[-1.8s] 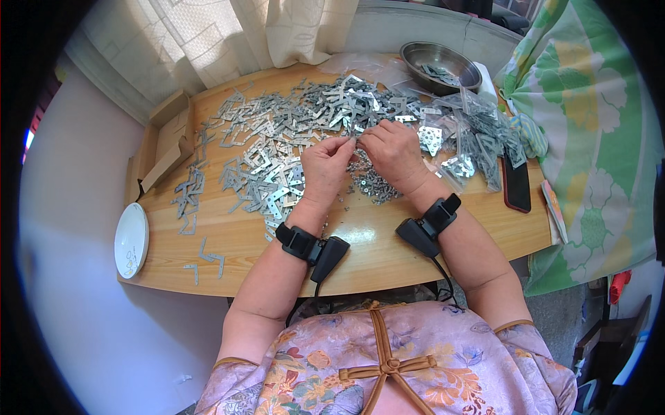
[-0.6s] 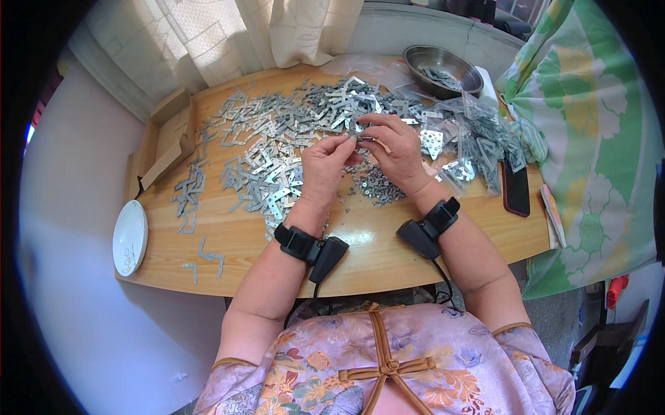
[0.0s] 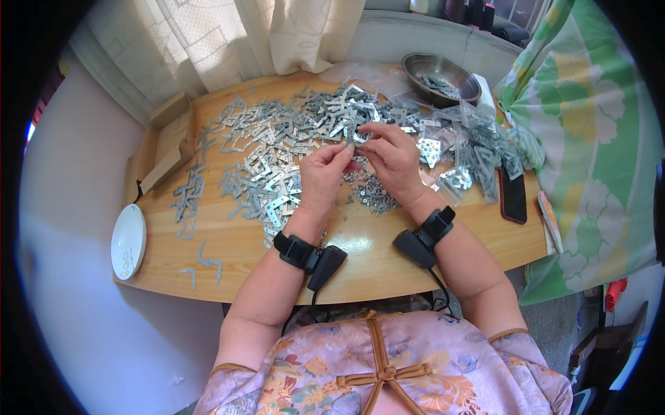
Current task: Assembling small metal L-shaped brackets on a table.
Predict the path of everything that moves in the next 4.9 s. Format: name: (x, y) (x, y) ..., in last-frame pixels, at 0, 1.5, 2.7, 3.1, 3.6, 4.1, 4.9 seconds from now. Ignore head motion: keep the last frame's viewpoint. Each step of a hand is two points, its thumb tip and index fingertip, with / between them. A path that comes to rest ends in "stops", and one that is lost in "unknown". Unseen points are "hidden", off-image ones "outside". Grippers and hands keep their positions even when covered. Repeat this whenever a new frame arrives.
small metal screw with nut: (353, 145) (364, 141) (366, 143) (345, 140) hidden hidden hidden
left hand: (350, 148)/(354, 146) (360, 154)/(361, 142) (360, 152)/(361, 141) (340, 136)/(340, 136) (348, 139)/(348, 138) (342, 140)/(344, 141) (347, 143)/(348, 144)
right hand: (365, 151)/(369, 146) (366, 142)/(365, 146) (370, 135)/(360, 151) (361, 169)/(368, 165) (368, 173)/(369, 172) (369, 170)/(368, 168) (371, 150)/(371, 144)

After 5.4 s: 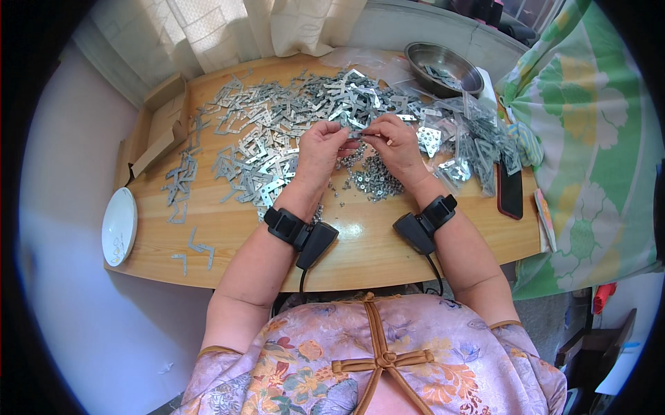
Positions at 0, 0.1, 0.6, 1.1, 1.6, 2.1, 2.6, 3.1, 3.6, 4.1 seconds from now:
small metal screw with nut: (354, 135) (355, 135) (355, 135) (354, 134) (355, 133) (356, 133) (356, 134) (356, 134) (358, 133) (369, 126)
left hand: (347, 127)/(347, 128) (348, 127)/(348, 129) (348, 127)/(348, 128) (348, 128)/(348, 129) (348, 127)/(348, 128) (351, 127)/(350, 127) (350, 126)/(349, 129) (349, 128)/(347, 129) (351, 127)/(349, 127) (365, 139)/(361, 135)
right hand: (367, 139)/(369, 133) (367, 138)/(369, 132) (366, 140)/(369, 133) (366, 140)/(369, 133) (363, 140)/(368, 134) (363, 140)/(371, 133) (367, 141)/(369, 131) (369, 136)/(372, 132) (367, 134)/(374, 131) (372, 124)/(376, 133)

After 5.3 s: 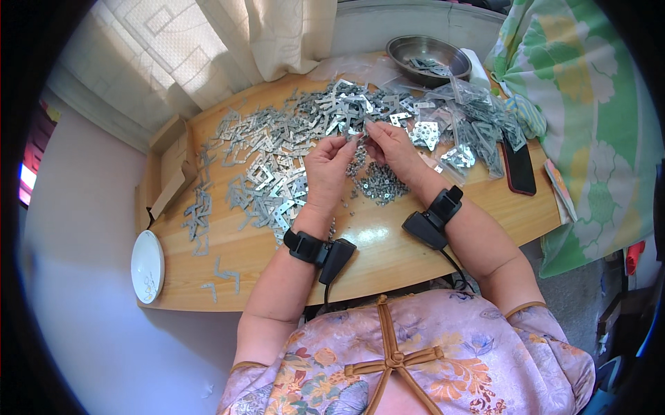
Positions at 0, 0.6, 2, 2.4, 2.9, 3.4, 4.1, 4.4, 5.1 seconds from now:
small metal screw with nut: (361, 134) (329, 149) hidden hidden hidden hidden hidden hidden hidden
small metal screw with nut: hidden hidden hidden hidden (329, 141) (347, 146) stops
left hand: (353, 141)/(352, 143) (327, 154)/(323, 148) (317, 174)/(313, 164) (318, 168)/(311, 163) (326, 145)/(325, 146) (343, 145)/(346, 146) (337, 141)/(341, 139) (339, 142)/(343, 138) (344, 143)/(348, 139)
right hand: (367, 126)/(365, 143) (367, 145)/(369, 147) (360, 173)/(360, 168) (359, 163)/(361, 159) (355, 145)/(354, 143) (356, 149)/(356, 150) (361, 147)/(362, 141) stops

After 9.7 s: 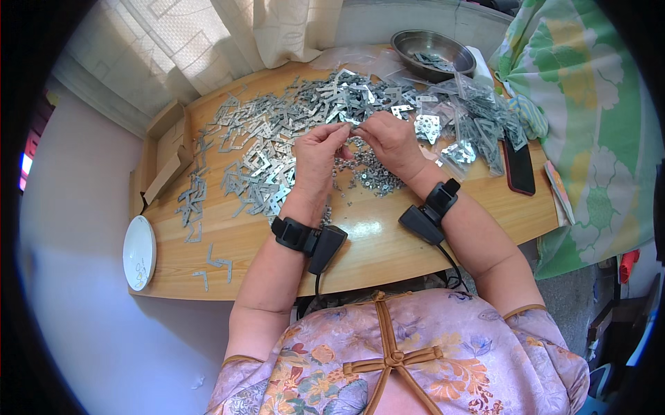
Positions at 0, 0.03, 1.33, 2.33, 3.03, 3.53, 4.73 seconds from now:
small metal screw with nut: (353, 128) (353, 128) (369, 117) (359, 122) (356, 122) (362, 121) (345, 121)
left hand: (346, 127)/(351, 126) (346, 127)/(351, 126) (369, 132)/(368, 119) (355, 129)/(357, 124) (352, 127)/(355, 121) (357, 128)/(360, 120) (341, 122)/(345, 119)
right hand: (360, 133)/(370, 132) (360, 133)/(370, 132) (369, 114)/(370, 123) (364, 126)/(371, 126) (363, 121)/(368, 127) stops

